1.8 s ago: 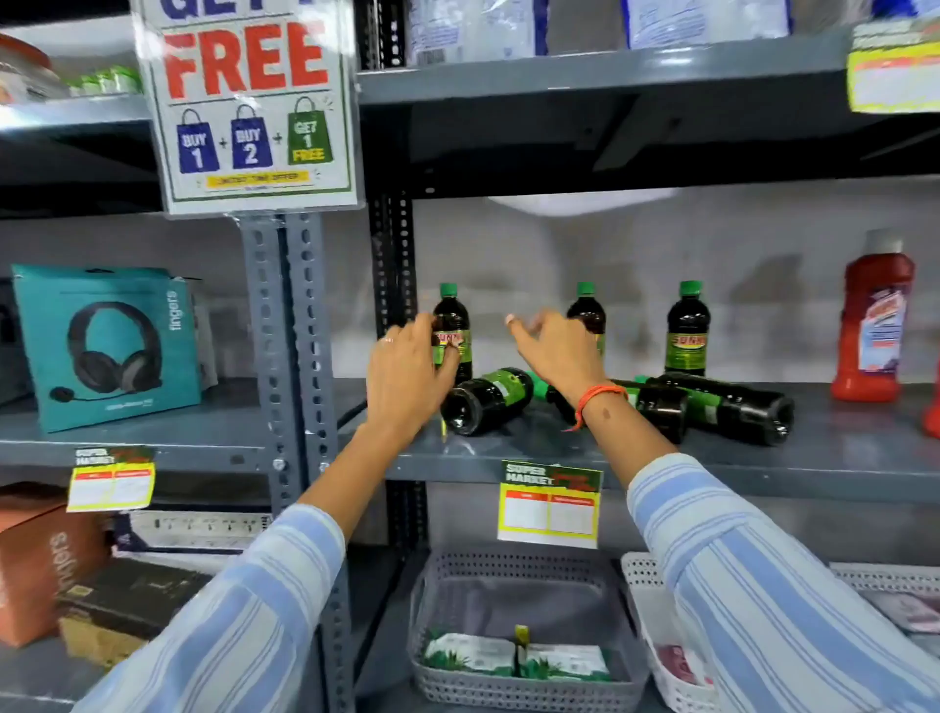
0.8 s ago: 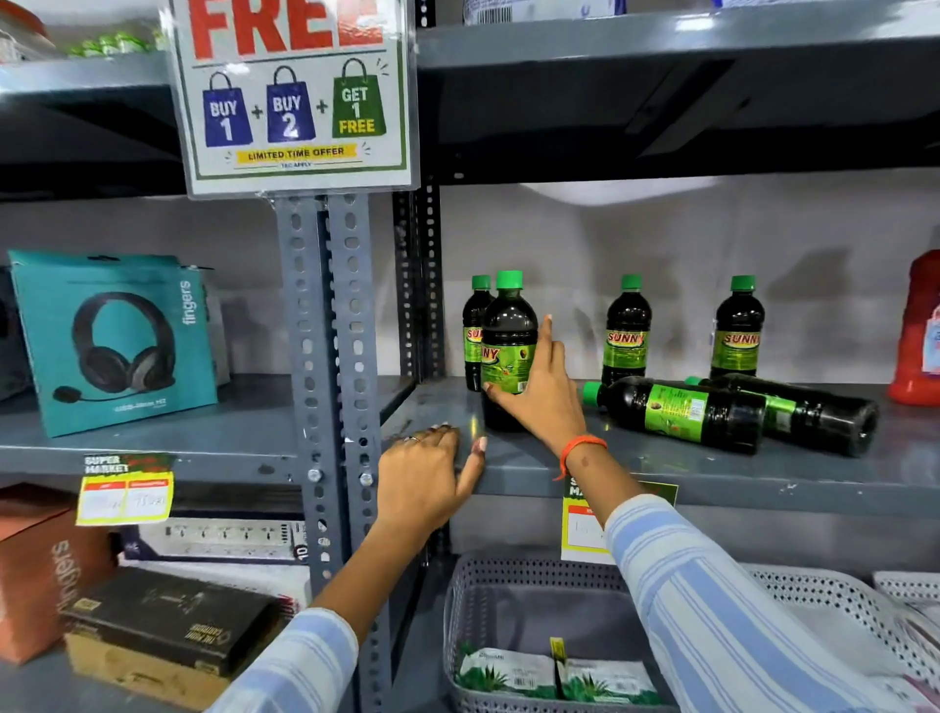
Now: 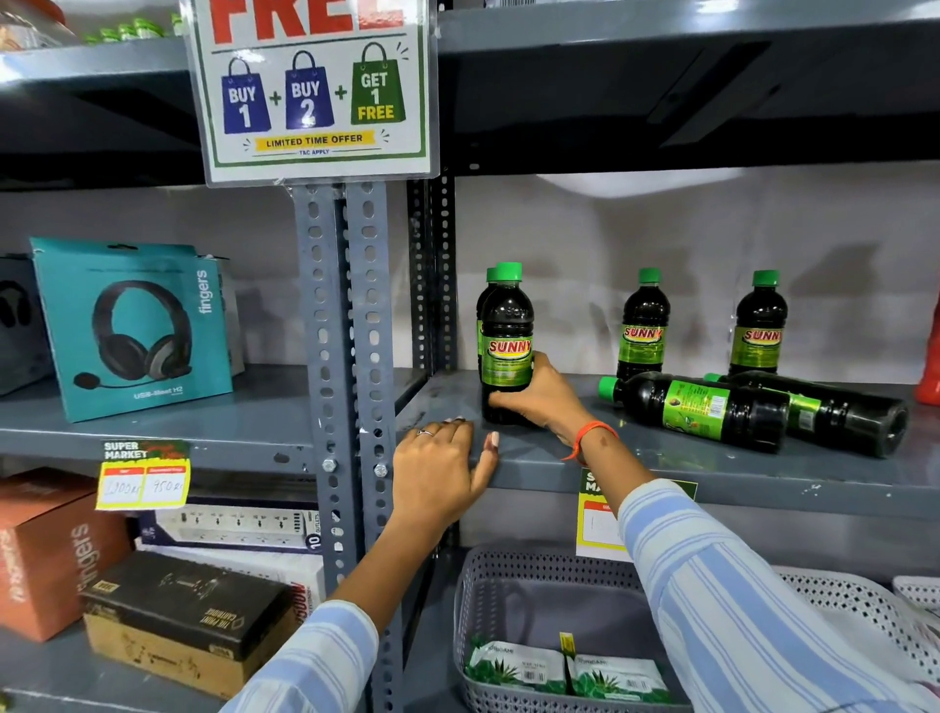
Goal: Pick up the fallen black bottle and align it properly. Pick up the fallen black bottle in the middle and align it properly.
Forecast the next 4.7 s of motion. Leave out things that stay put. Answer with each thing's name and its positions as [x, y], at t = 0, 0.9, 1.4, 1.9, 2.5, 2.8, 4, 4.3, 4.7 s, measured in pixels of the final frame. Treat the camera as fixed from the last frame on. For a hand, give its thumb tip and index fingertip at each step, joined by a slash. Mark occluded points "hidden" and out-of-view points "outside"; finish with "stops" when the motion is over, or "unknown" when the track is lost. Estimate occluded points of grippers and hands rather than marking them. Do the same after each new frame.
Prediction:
black Sunny bottle with green cap: [698, 409] [698, 409] [673, 400] [681, 395] [679, 354] [670, 355] [691, 361] [699, 365] [706, 365]
left hand: [485, 428]/[462, 446] [499, 426]/[448, 402] [673, 446]/[619, 411] [693, 450]/[626, 453] [683, 450]/[620, 453] [682, 452]/[621, 456] [677, 453]/[620, 453] [677, 454]/[620, 455] [688, 447]/[618, 446]
right hand: [485, 400]/[512, 368] [480, 387]/[507, 360] [669, 416]/[687, 381] [680, 414]/[698, 362] [659, 395]/[724, 356] [666, 410]/[686, 377] [675, 429]/[678, 401] [682, 438]/[684, 405] [683, 433]/[684, 400]

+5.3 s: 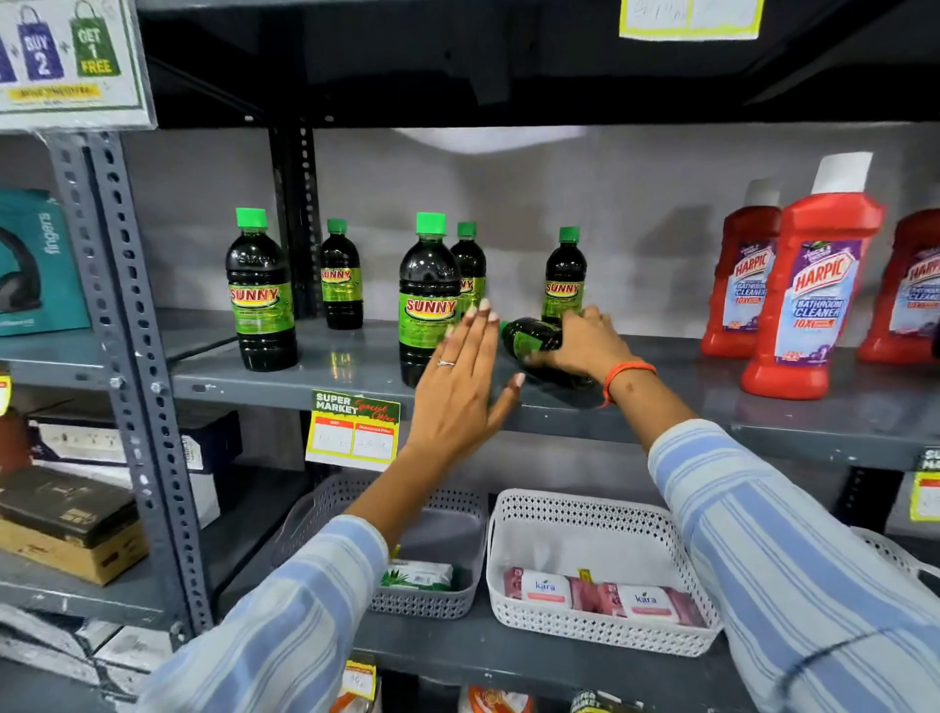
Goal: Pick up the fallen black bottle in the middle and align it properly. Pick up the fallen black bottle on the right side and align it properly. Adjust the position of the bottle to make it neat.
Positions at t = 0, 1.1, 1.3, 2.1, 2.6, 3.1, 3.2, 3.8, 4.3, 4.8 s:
black Sunny bottle with green cap: [549, 351] [569, 304] [568, 304] [573, 307] [570, 305] [574, 309] stops
left hand: [518, 372]/[486, 322] [530, 383]/[498, 401] [530, 384]/[498, 404] [528, 383]/[499, 402] [528, 383]/[498, 400] [527, 383]/[498, 403] [528, 384]/[499, 404] [543, 384]/[501, 402] [584, 373]/[567, 360] [557, 348]/[515, 321]
right hand: [526, 356]/[565, 329] [542, 329]/[585, 314] [537, 338]/[585, 314] [531, 343]/[567, 329] [528, 349]/[558, 334] [547, 366]/[551, 350] [548, 367]/[550, 354] [547, 355]/[553, 344] [603, 296]/[565, 306] [616, 295]/[628, 286]

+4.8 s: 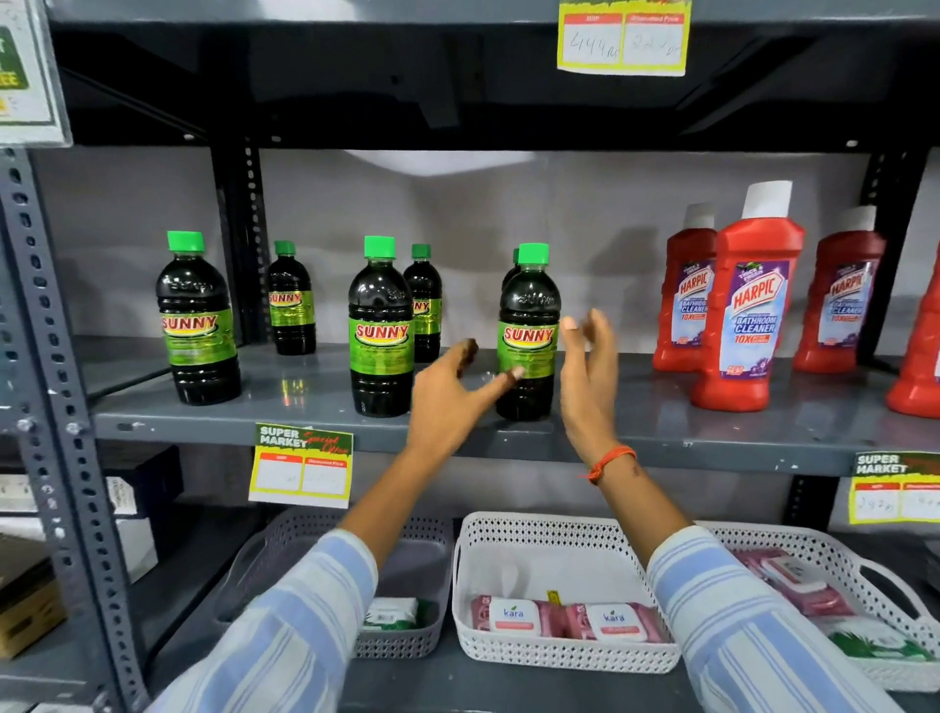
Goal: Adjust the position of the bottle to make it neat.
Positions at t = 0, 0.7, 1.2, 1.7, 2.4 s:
left hand: [509, 373]/[467, 347] [389, 378]/[367, 358] [387, 377]/[359, 350] [223, 352]/[124, 317] [206, 376]/[165, 359]
right hand: [564, 320]/[576, 310] [420, 331]/[398, 337] [420, 329]/[405, 333] [229, 308]/[233, 310] [207, 326]/[208, 336]

